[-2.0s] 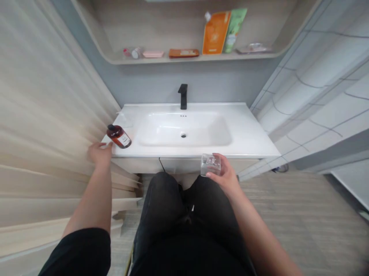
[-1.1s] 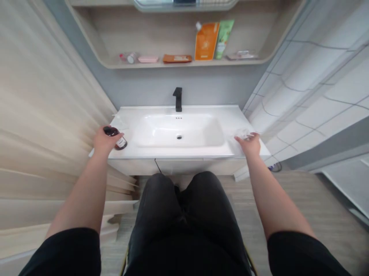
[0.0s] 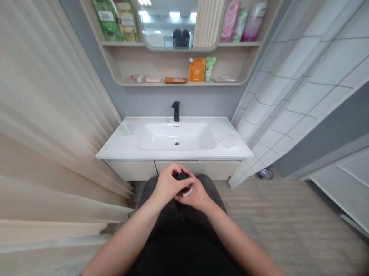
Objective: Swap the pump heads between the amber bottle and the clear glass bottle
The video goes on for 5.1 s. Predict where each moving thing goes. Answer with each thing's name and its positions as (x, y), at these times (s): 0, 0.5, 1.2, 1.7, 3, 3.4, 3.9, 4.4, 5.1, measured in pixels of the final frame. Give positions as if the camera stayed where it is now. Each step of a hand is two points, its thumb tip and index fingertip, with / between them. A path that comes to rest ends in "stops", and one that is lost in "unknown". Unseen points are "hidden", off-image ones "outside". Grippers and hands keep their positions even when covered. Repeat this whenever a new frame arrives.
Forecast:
amber bottle with white label: (184, 185) (183, 185) (185, 184) (192, 172) (173, 164) (160, 154) (161, 137) (167, 130) (168, 134)
small black screw cap: (182, 177) (181, 182) (162, 162) hidden (117, 149) stops
clear square glass bottle: (228, 142) (228, 142) (228, 142) (228, 142) (228, 142) (228, 142) (200, 137) (183, 133) (180, 137)
left hand: (193, 180)/(184, 174) (192, 191)/(192, 173) (164, 163)/(162, 159) unknown
right hand: (175, 198)/(179, 172) (174, 201)/(176, 175) (178, 196)/(182, 175) (183, 179)/(188, 165) (181, 176)/(183, 154) (224, 141)/(241, 132) (198, 141)/(203, 134) (179, 138)/(182, 131) (179, 142)/(180, 132)

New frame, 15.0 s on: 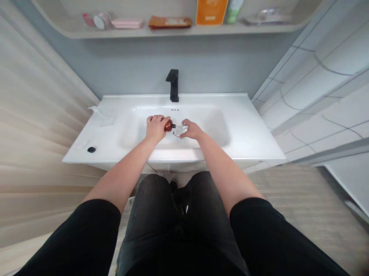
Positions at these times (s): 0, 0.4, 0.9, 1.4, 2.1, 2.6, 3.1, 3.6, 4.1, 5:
amber bottle with white label: (168, 126) (167, 126) (165, 122) (166, 124) (167, 125) (167, 125) (167, 125) (168, 125) (168, 126) (160, 120)
left hand: (165, 128)/(170, 118) (166, 130)/(169, 119) (170, 129)/(164, 115) (166, 129)/(167, 116) (166, 128)/(170, 117) (166, 128)/(172, 117) (166, 127)/(171, 117) (166, 127)/(171, 118) (166, 127)/(172, 117) (167, 125)/(157, 115)
right hand: (181, 137)/(181, 125) (180, 136)/(182, 124) (179, 133)/(183, 123) (180, 137)/(182, 125) (179, 137)/(181, 125) (180, 137)/(181, 126) (180, 137)/(181, 125) (180, 138)/(181, 125) (180, 137)/(181, 126) (179, 129)/(186, 119)

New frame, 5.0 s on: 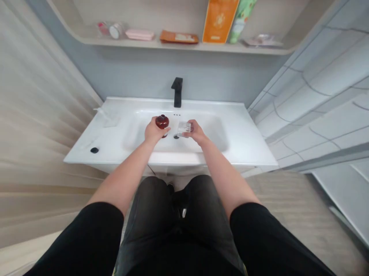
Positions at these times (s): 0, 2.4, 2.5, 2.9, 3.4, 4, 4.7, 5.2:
amber bottle with white label: (162, 124) (103, 129) stops
clear square glass bottle: (184, 129) hidden (245, 146) (259, 148) (247, 180) (221, 229) (209, 238) (215, 240)
white pump head with tube: (86, 146) hidden hidden (76, 142) (45, 148) (211, 264) (220, 239) (225, 241)
left hand: (169, 129)/(160, 119) (110, 131)/(89, 114) (96, 127)/(77, 112) (86, 145)/(78, 144) (53, 148)/(47, 147) (223, 260)/(192, 240) (233, 243)/(201, 232) outside/(255, 240)

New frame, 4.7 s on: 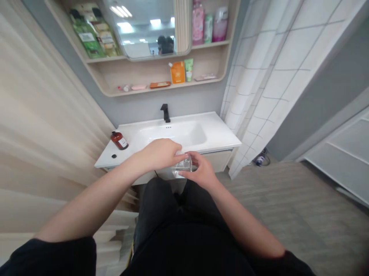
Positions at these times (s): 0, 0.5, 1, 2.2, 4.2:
clear square glass bottle: (182, 167) (182, 162) (176, 165) (170, 158) (214, 125)
white pump head with tube: (179, 153) (179, 150) (171, 154) (165, 149) (218, 122)
left hand: (186, 156)/(174, 158) (181, 157)/(189, 146) (180, 162)/(181, 139) (181, 168)/(174, 151) unknown
right hand: (177, 173)/(184, 155) (179, 172)/(184, 151) (180, 176)/(183, 154) (176, 178)/(179, 157) (214, 131)/(223, 127)

